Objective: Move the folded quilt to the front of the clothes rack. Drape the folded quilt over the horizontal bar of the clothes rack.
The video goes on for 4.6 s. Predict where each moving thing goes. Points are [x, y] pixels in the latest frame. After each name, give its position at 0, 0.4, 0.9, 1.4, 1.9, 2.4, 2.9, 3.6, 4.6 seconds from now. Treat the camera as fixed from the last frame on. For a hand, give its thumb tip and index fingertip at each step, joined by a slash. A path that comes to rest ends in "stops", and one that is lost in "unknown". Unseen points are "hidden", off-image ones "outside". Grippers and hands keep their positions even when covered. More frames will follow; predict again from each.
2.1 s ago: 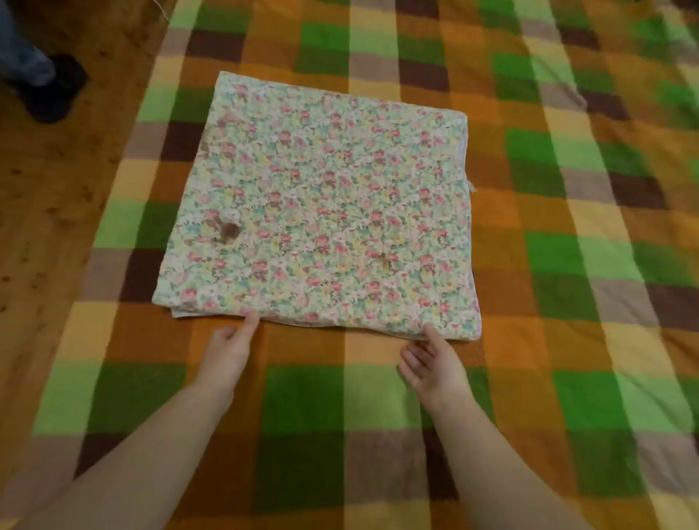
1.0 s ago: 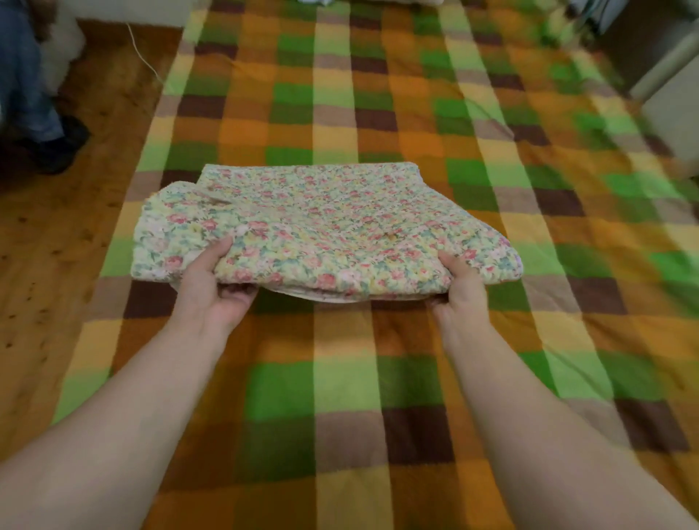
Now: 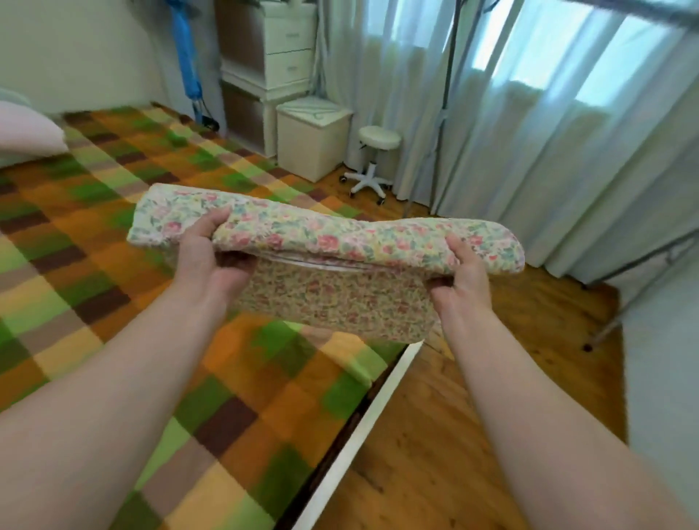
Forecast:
floral quilt: [330, 264] [462, 253] outside outside outside [697, 120] outside [656, 91] [656, 67]
left hand: [240, 211]/[246, 208] [382, 157]/[387, 163] [644, 109]/[642, 116] [696, 73]/[695, 82] [667, 18]/[661, 27] [664, 35]/[660, 41] [684, 36]/[681, 38] [633, 34]/[632, 36] [644, 15]/[643, 18]
right hand: [437, 236]/[439, 237] [617, 228]/[606, 233] outside outside outside outside outside outside outside

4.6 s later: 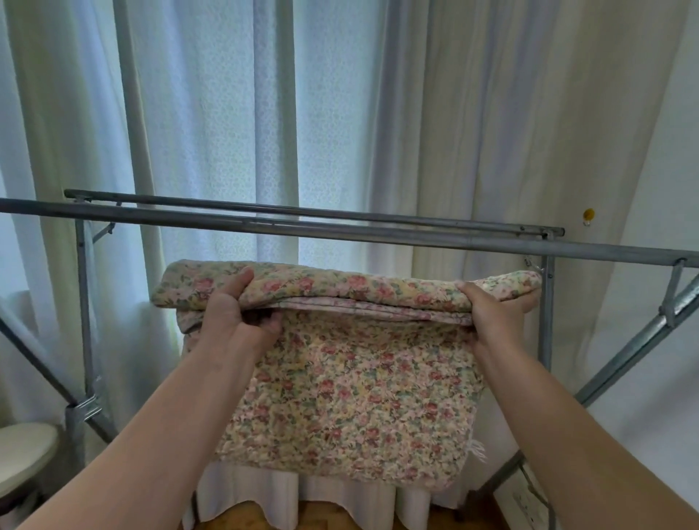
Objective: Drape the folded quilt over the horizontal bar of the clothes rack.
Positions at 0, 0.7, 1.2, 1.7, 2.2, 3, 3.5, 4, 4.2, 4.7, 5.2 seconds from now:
floral quilt: [352, 372] [336, 368] [358, 352] [363, 347] [401, 318] [394, 217] [392, 252] [397, 277] [394, 285] [397, 298] [401, 302]
left hand: [266, 266]/[268, 271] [289, 253]/[292, 256] [272, 242]/[274, 260] [340, 271]/[311, 238] [346, 213]/[332, 217] [352, 81]/[345, 75] [349, 158]/[346, 160] [355, 178]/[346, 175] [343, 167]/[344, 159] [294, 218]/[273, 219] [298, 217]/[289, 234]
right hand: [457, 280]/[533, 290] [404, 291]/[405, 281] [388, 238]/[392, 234] [397, 249]/[397, 247] [430, 209]/[431, 205] [441, 75]/[446, 71] [440, 158]/[440, 156] [473, 226]/[495, 203] [482, 227]/[489, 212] [484, 226]/[484, 223] [474, 236]/[483, 238]

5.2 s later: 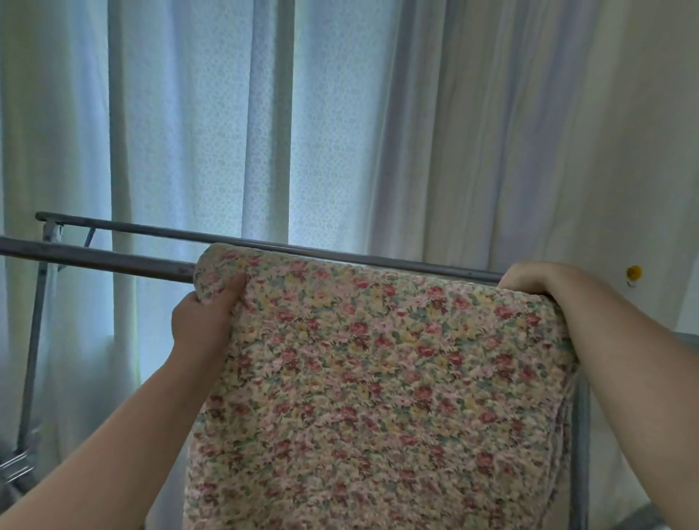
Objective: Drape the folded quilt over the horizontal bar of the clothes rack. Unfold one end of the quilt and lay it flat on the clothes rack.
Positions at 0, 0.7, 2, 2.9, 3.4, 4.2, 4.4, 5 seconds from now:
floral quilt: [382, 391] [372, 403] [378, 377] [369, 418] [354, 419] [364, 398] [365, 404] [366, 417]
left hand: [246, 269]/[237, 289] [254, 245]/[239, 261] [255, 245]/[244, 247] [244, 261]/[221, 293] [248, 277]/[241, 290] [264, 242]/[251, 262] [258, 246]/[253, 258] [240, 284]/[227, 312]
right hand: [488, 301]/[501, 304] [478, 303]/[479, 286] [495, 288]/[520, 294] [545, 293]/[542, 308] [523, 349]/[557, 335] [494, 265]/[494, 280] [449, 267]/[461, 297] [456, 275]/[465, 296]

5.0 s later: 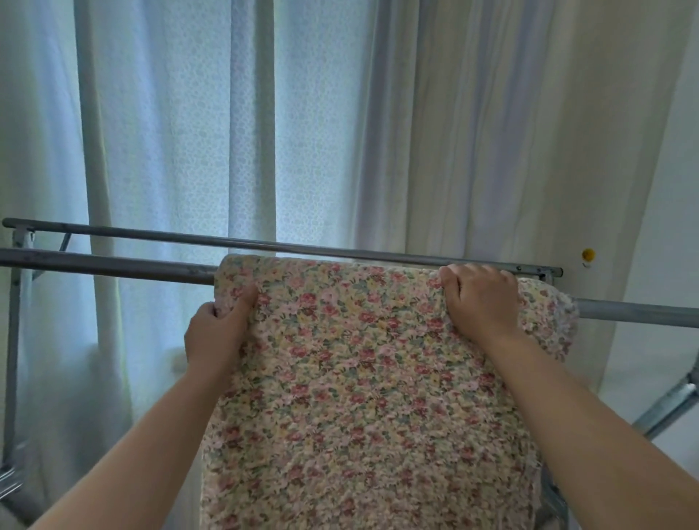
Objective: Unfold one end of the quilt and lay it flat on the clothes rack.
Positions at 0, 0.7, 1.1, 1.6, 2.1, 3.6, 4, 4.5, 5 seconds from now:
floral quilt: [377, 393] [390, 420] [420, 389] [414, 353] [379, 404] [401, 418] [412, 410] [405, 410] [398, 388]
left hand: [253, 282]/[239, 309] [282, 314]/[297, 320] [285, 291]/[305, 299] [295, 332]/[301, 326] [357, 325]/[328, 341] [378, 319]/[403, 306] [386, 325]/[393, 302] [395, 362]/[383, 313] [379, 339]/[371, 315]
right hand: [447, 264]/[454, 282] [440, 284]/[445, 264] [310, 392]/[332, 367] [367, 386]/[365, 386] [387, 360]/[373, 335] [430, 341]/[432, 333] [436, 415]/[468, 338] [524, 285]/[491, 282] [437, 216]/[451, 182]

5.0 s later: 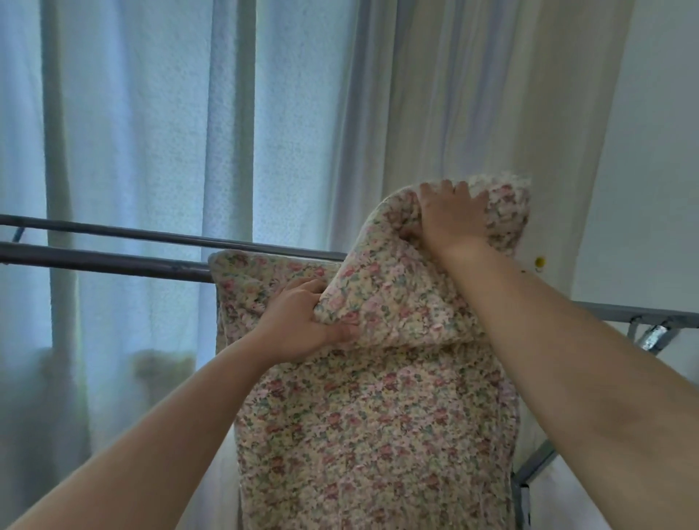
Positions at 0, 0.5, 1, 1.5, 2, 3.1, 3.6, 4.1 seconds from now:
floral quilt: [377, 377] [378, 374] [377, 377] [376, 365] [373, 374] [364, 392] [375, 406] [382, 400]
left hand: [363, 328]/[353, 309] [362, 307]/[345, 302] [319, 265]/[294, 266] [220, 267]/[237, 289] [238, 269]/[238, 300] [238, 279]/[240, 311] [252, 342]/[249, 364] [246, 258]/[241, 281]
right hand: [412, 220]/[425, 190] [387, 253]/[393, 227] [395, 297]/[383, 245] [383, 252]/[382, 224] [405, 247]/[418, 240] [490, 309]/[512, 302] [484, 363]/[500, 361] [514, 283]/[522, 297]

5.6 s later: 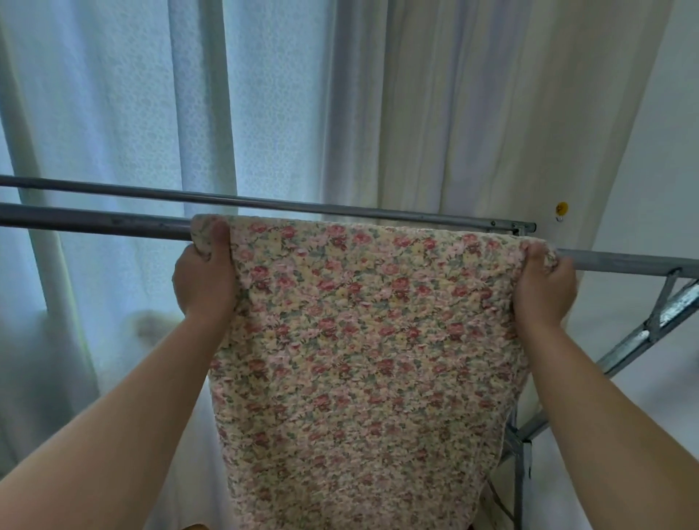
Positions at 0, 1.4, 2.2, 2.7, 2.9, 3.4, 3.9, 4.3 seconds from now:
floral quilt: [371, 366] [369, 387] [369, 389] [369, 385] [368, 383] [369, 381] [411, 376] [471, 382]
left hand: [214, 216]/[221, 255] [229, 301]/[232, 338] [229, 252]/[234, 288] [226, 249]/[226, 272] [226, 239]/[224, 260] [234, 237]/[239, 270] [290, 229]/[296, 271] [348, 238]/[344, 271]
right hand: [542, 240]/[544, 252] [515, 310]/[523, 309] [530, 290]/[517, 309] [520, 280]/[516, 286] [516, 271]/[527, 268] [522, 267]/[529, 266] [576, 266]/[578, 274] [624, 269]/[619, 287]

